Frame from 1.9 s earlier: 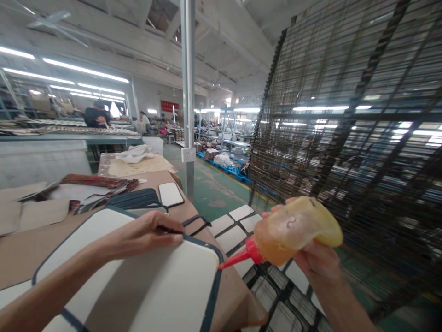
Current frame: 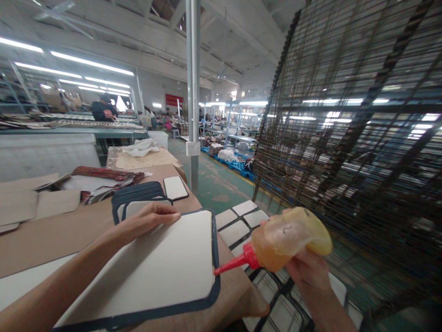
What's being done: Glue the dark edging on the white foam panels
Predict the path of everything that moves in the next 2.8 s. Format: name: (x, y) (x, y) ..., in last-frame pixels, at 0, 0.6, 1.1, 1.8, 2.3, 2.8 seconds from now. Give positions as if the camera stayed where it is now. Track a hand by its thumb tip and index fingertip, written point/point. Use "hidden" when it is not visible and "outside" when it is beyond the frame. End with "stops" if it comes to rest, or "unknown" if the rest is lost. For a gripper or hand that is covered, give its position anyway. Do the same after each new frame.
glue squeeze bottle with red nozzle: (285, 238) (286, 239) (282, 235) (266, 212) (255, 217) (253, 224)
white foam panel with dark edging: (148, 269) (148, 261) (159, 255) (173, 249) (171, 252) (169, 256)
right hand: (297, 242)/(284, 205) (295, 244)/(286, 213) (287, 237)/(296, 216) (271, 212)/(277, 201) (261, 217)/(267, 204) (259, 224)/(263, 209)

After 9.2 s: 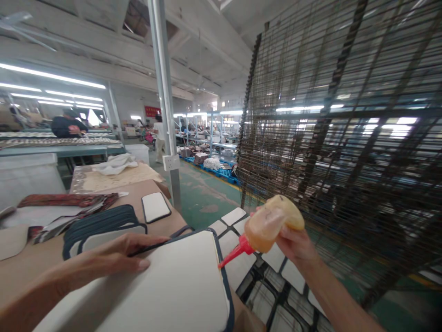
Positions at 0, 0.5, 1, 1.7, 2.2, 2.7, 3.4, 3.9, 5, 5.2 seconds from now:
glue squeeze bottle with red nozzle: (271, 224) (271, 232) (273, 238) (272, 241) (267, 242) (258, 234) (249, 232) (240, 236) (225, 257) (222, 261)
white foam panel with dark edging: (159, 293) (144, 305) (134, 303) (136, 290) (156, 274) (150, 270) (148, 271) (148, 269) (131, 299) (134, 295)
left hand: (156, 261)/(173, 240) (147, 259)/(166, 237) (142, 261)/(162, 242) (137, 258)/(160, 240) (144, 257)/(160, 240) (137, 256)/(154, 235) (134, 252)/(148, 235) (140, 248)/(153, 231) (145, 238)/(153, 225) (146, 234)/(153, 223)
right hand: (281, 226)/(267, 198) (281, 236)/(267, 201) (283, 241)/(265, 211) (279, 243)/(282, 216) (272, 242)/(279, 225) (262, 234)/(270, 218) (253, 231)/(262, 218) (245, 235)/(253, 220) (228, 257)/(239, 231) (224, 261)/(236, 234)

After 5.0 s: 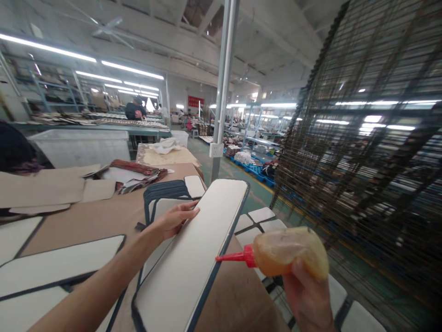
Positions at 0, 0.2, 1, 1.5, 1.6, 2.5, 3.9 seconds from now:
glue squeeze bottle with red nozzle: (287, 253) (284, 256) (292, 239) (294, 225) (291, 235) (296, 230) outside
white foam panel with dark edging: (192, 256) (193, 254) (205, 243) (223, 247) (223, 244) (224, 235) (307, 279)
left hand: (205, 212)/(206, 203) (204, 209)/(206, 201) (208, 205)/(204, 196) (226, 223)/(223, 203) (225, 220)/(220, 201) (225, 215)/(221, 200) (310, 268)/(286, 239)
right hand: (294, 253)/(302, 232) (290, 257)/(298, 234) (298, 243)/(297, 227) (299, 228)/(309, 218) (294, 240)/(303, 227) (296, 237)/(311, 227) outside

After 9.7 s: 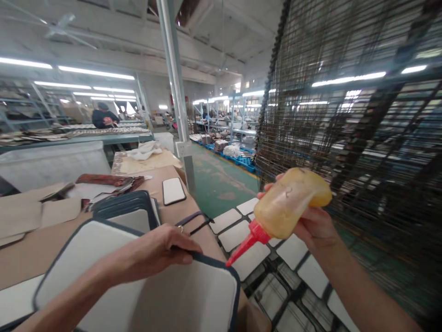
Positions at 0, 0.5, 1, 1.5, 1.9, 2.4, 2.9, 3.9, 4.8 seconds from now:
glue squeeze bottle with red nozzle: (288, 203) (243, 204) (244, 205) (260, 206) (264, 213) (266, 227) (271, 235) (272, 228) (250, 210)
white foam panel with dark edging: (166, 297) (138, 277) (137, 269) (144, 265) (146, 272) (139, 285) (137, 287) (156, 254) (164, 254)
left hand: (194, 255)/(199, 263) (184, 247)/(192, 256) (182, 242)/(187, 252) (175, 230)/(181, 240) (174, 231)/(182, 237) (173, 233)/(178, 238) (171, 231)/(173, 237) (165, 216)/(173, 215) (165, 216)/(165, 222)
right hand: (295, 204)/(280, 179) (246, 200)/(240, 180) (250, 198)/(241, 179) (264, 207)/(259, 182) (269, 215)/(267, 188) (273, 230)/(269, 201) (277, 237)/(267, 208) (275, 230)/(288, 208) (254, 210)/(262, 199)

